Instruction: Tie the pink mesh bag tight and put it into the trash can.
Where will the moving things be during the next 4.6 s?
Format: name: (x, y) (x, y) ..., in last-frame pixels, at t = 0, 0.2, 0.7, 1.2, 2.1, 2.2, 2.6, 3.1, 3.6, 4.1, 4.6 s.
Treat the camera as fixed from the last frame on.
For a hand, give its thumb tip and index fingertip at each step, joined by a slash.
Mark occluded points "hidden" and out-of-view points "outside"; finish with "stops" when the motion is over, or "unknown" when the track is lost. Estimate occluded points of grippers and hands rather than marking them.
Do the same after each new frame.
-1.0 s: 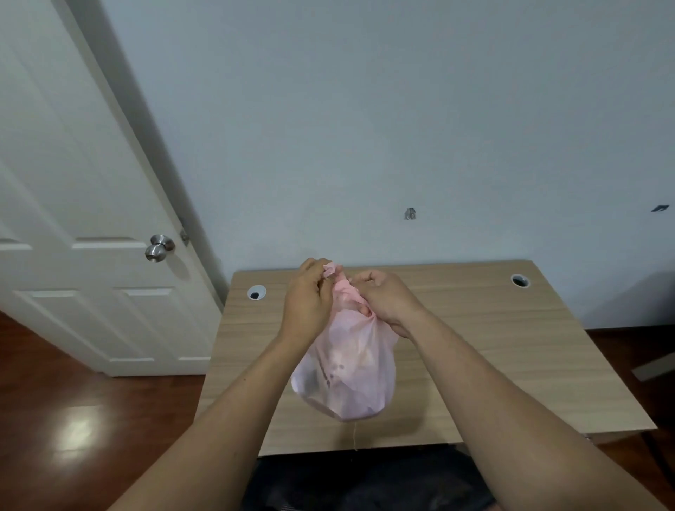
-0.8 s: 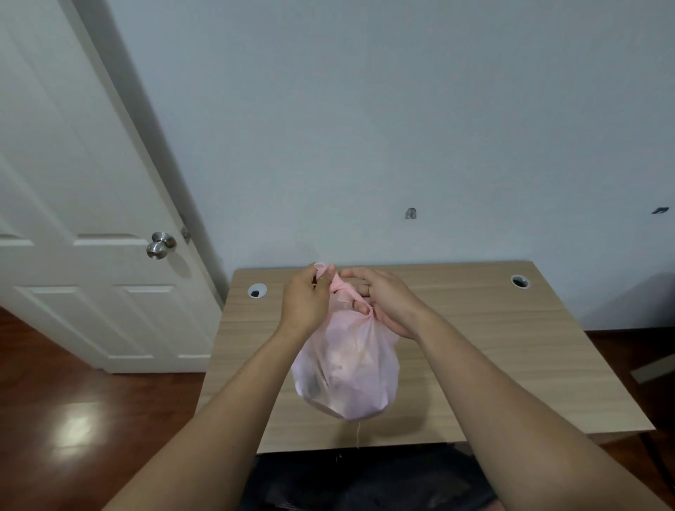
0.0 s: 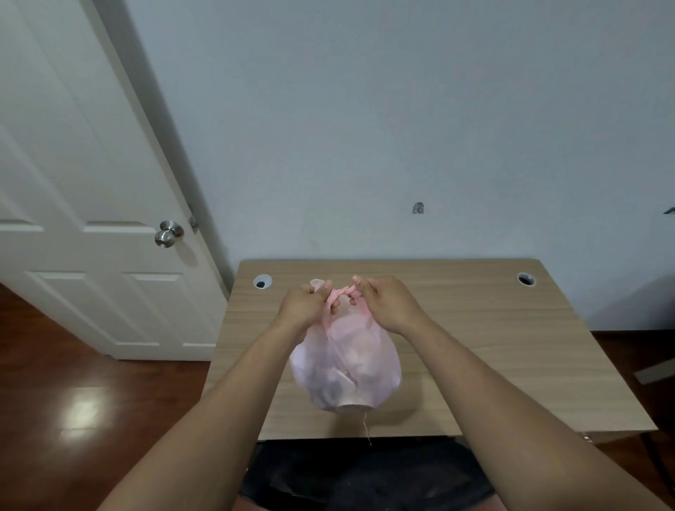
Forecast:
pink mesh bag: (347, 358) (340, 350) (330, 365) (342, 337) (349, 339) (350, 346) (342, 359) (345, 362) (343, 360) (345, 362) (340, 381)
left hand: (329, 283)/(336, 301) (315, 295)/(316, 313) (285, 328)/(289, 346) (323, 289)/(329, 308) (332, 300)/(348, 300) (331, 301)/(342, 297) (331, 302)/(331, 302) (338, 307)/(336, 309) (342, 301)/(347, 301) (335, 308)/(337, 309) (321, 349)/(319, 358)
right hand: (357, 277)/(354, 303) (369, 300)/(368, 317) (380, 336)/(381, 346) (361, 275)/(352, 294) (356, 288)/(353, 285) (355, 289)/(353, 285) (345, 307)/(339, 298) (350, 295)/(359, 307) (354, 303)/(355, 321) (335, 318)/(348, 326) (362, 348)/(378, 368)

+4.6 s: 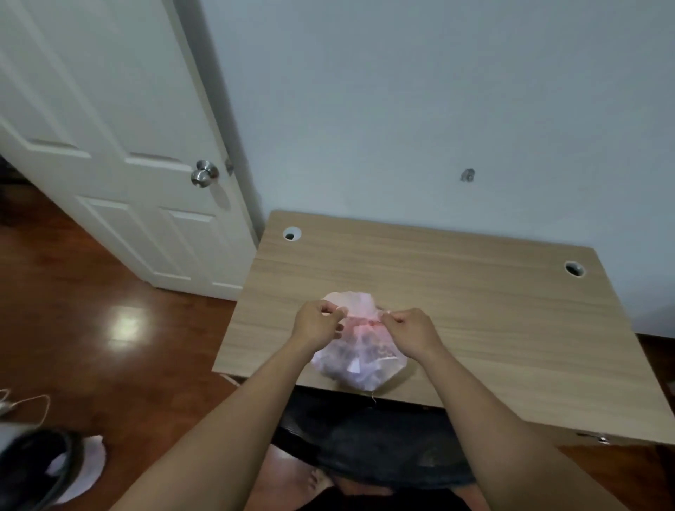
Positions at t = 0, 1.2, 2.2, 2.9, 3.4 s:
pink mesh bag: (359, 345) (376, 365) outside outside outside
left hand: (343, 310)/(341, 319) (359, 353)/(361, 363) outside outside outside
right hand: (384, 316)/(399, 338) (386, 328)/(371, 335) outside outside outside

